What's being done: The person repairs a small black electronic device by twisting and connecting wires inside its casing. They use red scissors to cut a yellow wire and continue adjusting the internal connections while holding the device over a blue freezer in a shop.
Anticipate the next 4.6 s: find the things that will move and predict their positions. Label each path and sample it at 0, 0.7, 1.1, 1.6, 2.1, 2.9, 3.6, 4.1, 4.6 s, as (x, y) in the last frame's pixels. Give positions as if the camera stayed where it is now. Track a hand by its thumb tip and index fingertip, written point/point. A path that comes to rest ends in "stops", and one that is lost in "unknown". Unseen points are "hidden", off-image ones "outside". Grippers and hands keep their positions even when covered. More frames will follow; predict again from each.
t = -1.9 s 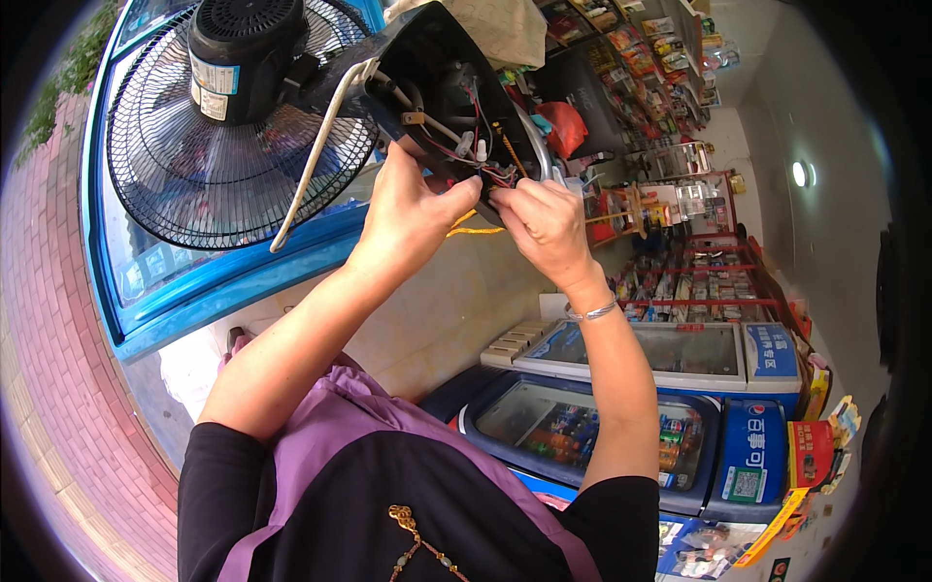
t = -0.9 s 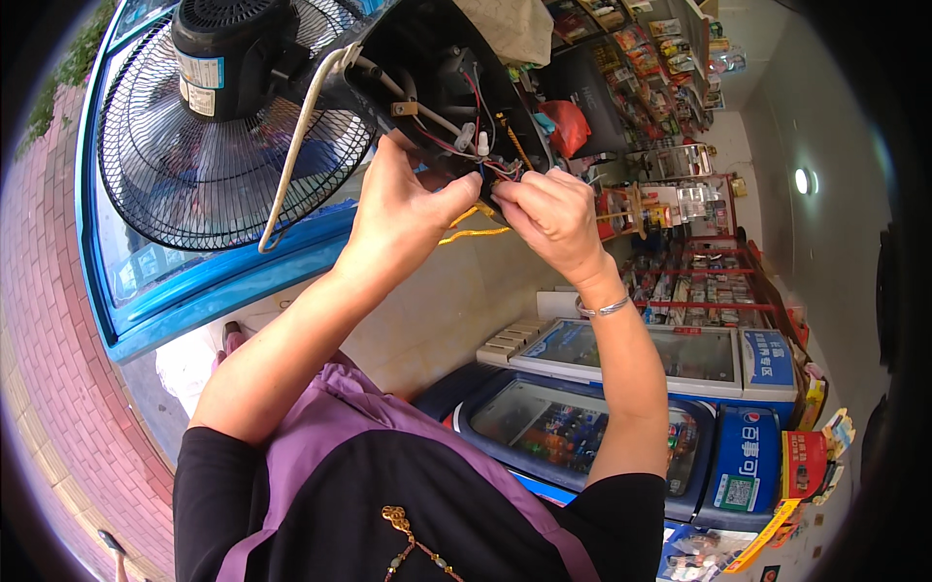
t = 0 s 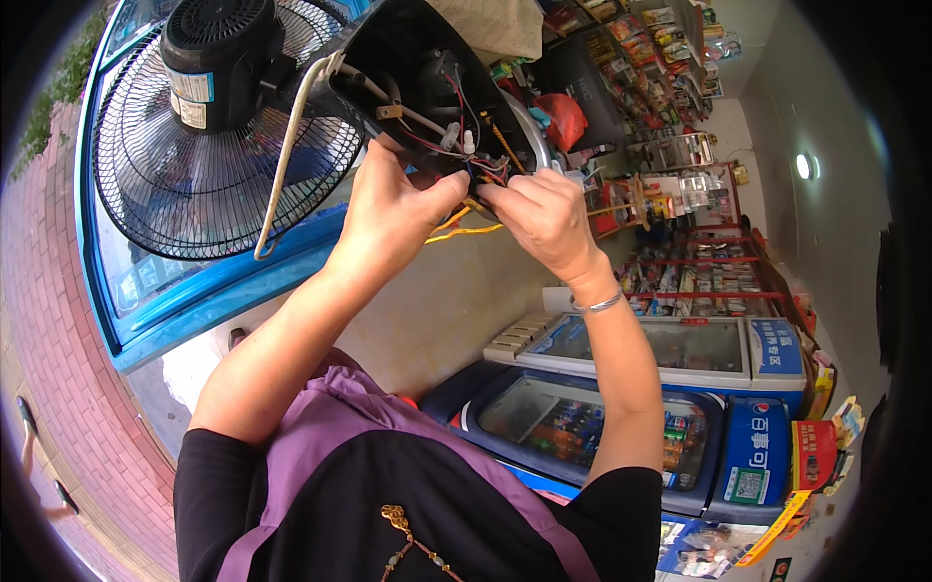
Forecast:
right hand: (500, 201)/(497, 195) (495, 197)/(499, 183) (483, 192)/(495, 182) (494, 182)/(517, 175) (502, 180)/(518, 181) (502, 184)/(499, 176) (506, 180)/(502, 174) (506, 178)/(504, 175) (495, 188)/(510, 185)

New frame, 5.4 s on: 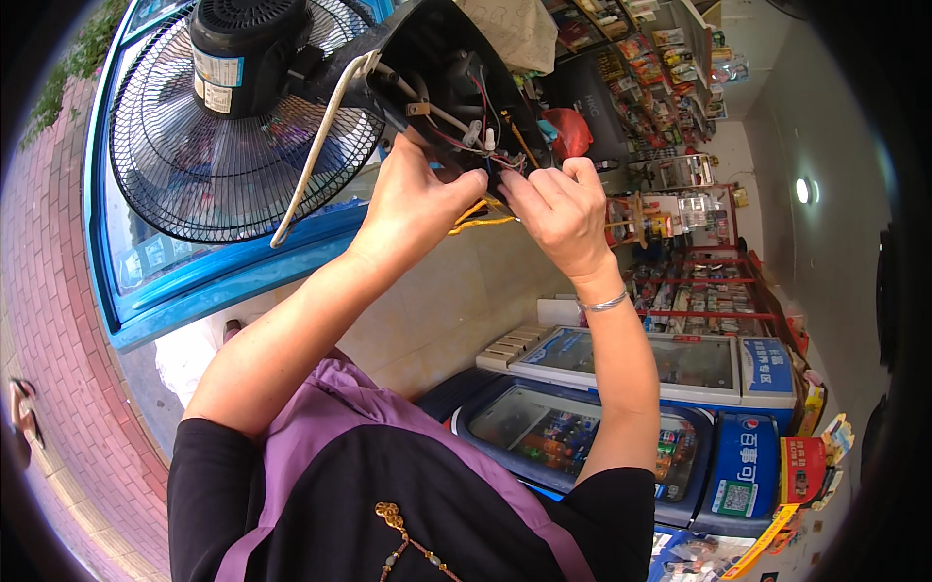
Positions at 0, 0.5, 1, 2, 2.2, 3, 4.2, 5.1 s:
black electric fan with open wiring casing: (428, 86) (431, 89) (429, 93) (429, 89) (430, 88) (419, 100) (368, 143) (368, 145)
left hand: (477, 176)/(464, 149) (479, 180)/(460, 150) (476, 180)/(470, 162) (481, 175)/(471, 158) (481, 176)/(478, 159) (459, 189)/(443, 157) (390, 255)/(387, 235) (378, 250)/(368, 243)
right hand: (522, 192)/(515, 180) (516, 188)/(513, 183) (512, 187)/(512, 187) (518, 186)/(518, 182) (515, 185)/(516, 183) (534, 193)/(534, 160) (460, 198)/(422, 200) (443, 208)/(416, 206)

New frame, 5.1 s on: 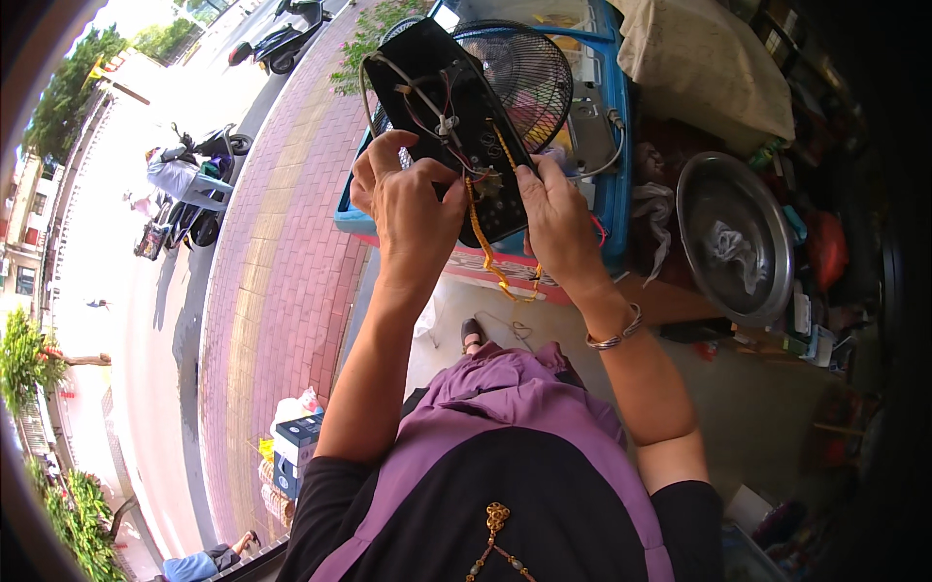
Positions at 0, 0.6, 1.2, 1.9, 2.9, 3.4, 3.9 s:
left hand: (456, 185)/(450, 177) (455, 194)/(445, 190) (438, 173)/(432, 171) (440, 173)/(434, 172) (474, 193)/(466, 181) (469, 172)/(457, 163) (460, 162)/(448, 149)
right hand: (520, 168)/(518, 175) (516, 185)/(513, 181) (523, 164)/(519, 170) (526, 160)/(519, 177) (534, 158)/(526, 174) (541, 155)/(530, 170) (544, 151)/(533, 166)

